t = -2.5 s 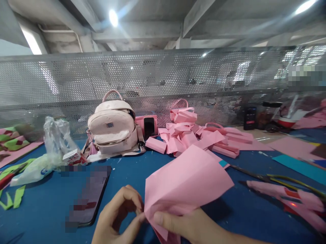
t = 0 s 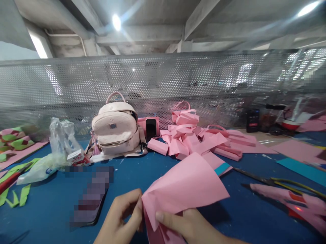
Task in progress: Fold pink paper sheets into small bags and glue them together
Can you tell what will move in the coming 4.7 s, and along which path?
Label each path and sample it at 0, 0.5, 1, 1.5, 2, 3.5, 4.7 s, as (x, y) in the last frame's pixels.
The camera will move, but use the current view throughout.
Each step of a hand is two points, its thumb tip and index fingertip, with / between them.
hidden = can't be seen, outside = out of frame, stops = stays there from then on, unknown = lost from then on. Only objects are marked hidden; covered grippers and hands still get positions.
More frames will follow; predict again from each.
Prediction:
pink folded paper bag: (178, 193) (180, 198) (170, 176) (159, 182) (165, 189) (150, 182) (158, 179)
left hand: (147, 198)/(143, 220) (146, 197)/(143, 220) (152, 204)/(160, 211) (145, 203)/(150, 198) (144, 198)/(152, 197) (146, 199)/(156, 188) (150, 223)/(162, 220)
right hand: (156, 214)/(146, 210) (153, 214)/(148, 212) (153, 219)/(151, 212) (152, 208)/(147, 202) (156, 212)/(148, 209) (163, 186)/(163, 193) (177, 195)/(177, 199)

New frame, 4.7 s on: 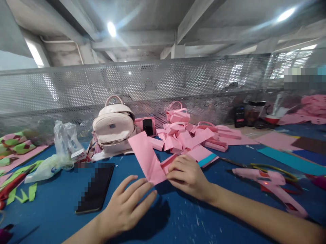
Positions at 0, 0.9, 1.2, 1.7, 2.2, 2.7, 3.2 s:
pink folded paper bag: (153, 165) (168, 169) (164, 178) (155, 182) (153, 183) (147, 182) (132, 186)
left hand: (147, 196)/(155, 193) (149, 195)/(152, 175) (152, 201)/(154, 173) (151, 207)/(156, 185) (156, 202)/(159, 195) (144, 190)/(151, 169) (138, 177)/(140, 183)
right hand: (168, 176)/(169, 180) (163, 195)/(156, 197) (162, 206)/(150, 209) (164, 207)/(148, 211) (159, 209)/(159, 217) (156, 176)/(161, 183) (133, 165)/(121, 169)

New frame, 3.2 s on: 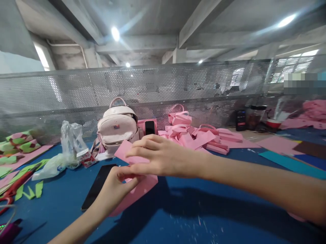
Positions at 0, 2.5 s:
pink folded paper bag: (139, 183) (158, 184)
left hand: (144, 175)/(145, 181) (157, 182)/(157, 185)
right hand: (140, 163)/(128, 166) (204, 188)/(204, 184)

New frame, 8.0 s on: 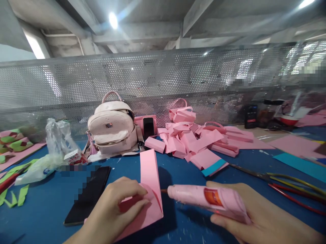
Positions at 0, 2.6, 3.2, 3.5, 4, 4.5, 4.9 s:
pink folded paper bag: (149, 200) (152, 210) (145, 218) outside outside outside outside
pink hot glue gun: (213, 200) (287, 194) stops
left hand: (148, 196)/(148, 202) (151, 204)/(152, 212) (138, 196)/(141, 214) (147, 209)/(146, 232) (168, 232)/outside (169, 229)/outside (171, 240)/outside
right hand: (207, 211)/(205, 201) (227, 219)/(204, 212) (163, 199)/(164, 197) outside/(174, 228) outside outside/(183, 239) outside/(183, 242)

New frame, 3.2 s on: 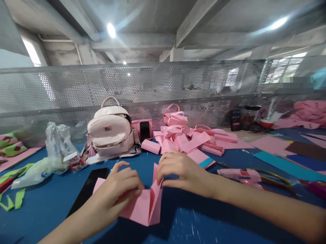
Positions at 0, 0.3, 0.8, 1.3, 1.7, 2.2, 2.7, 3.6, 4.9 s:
pink folded paper bag: (143, 202) (151, 222) (160, 231) (162, 230) (161, 232) (158, 235) (159, 237) (158, 237) (153, 196)
left hand: (137, 185)/(139, 198) (145, 193)/(143, 209) (160, 207)/(156, 226) (161, 205)/(155, 222) (162, 211)/(159, 217) (163, 216)/(153, 224) (158, 222)/(154, 222) (159, 224)/(157, 217) (148, 170)/(152, 171)
right hand: (157, 186)/(158, 185) (161, 215)/(165, 205) (170, 231)/(171, 215) (169, 220)/(171, 210) (171, 222)/(171, 210) (167, 226)/(171, 218) (167, 226)/(169, 219) (167, 228)/(168, 220) (164, 185)/(164, 187)

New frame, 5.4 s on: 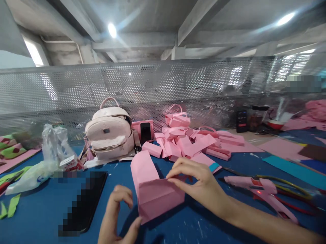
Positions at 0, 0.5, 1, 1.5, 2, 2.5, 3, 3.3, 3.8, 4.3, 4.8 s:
pink folded paper bag: (154, 192) (148, 188) (148, 188) (142, 188) (142, 189) (142, 189) (140, 191) (140, 192) (138, 191) (130, 212) (127, 212)
left hand: (137, 208)/(133, 207) (134, 197)/(129, 209) (136, 199)/(129, 210) (134, 203)/(134, 200) (134, 201)/(137, 202) (133, 199)/(138, 204) (135, 201)/(141, 202) (136, 201)/(140, 203) (130, 203)/(133, 181) (129, 206)/(128, 219) (131, 198)/(131, 207)
right hand: (170, 177)/(168, 181) (170, 200)/(167, 202) (169, 213)/(160, 211) (169, 204)/(158, 204) (169, 205)/(158, 206) (169, 207)/(158, 208) (164, 207)/(158, 208) (163, 208)/(156, 209) (165, 193)/(162, 200) (141, 193)/(142, 195) (132, 200)/(135, 201)

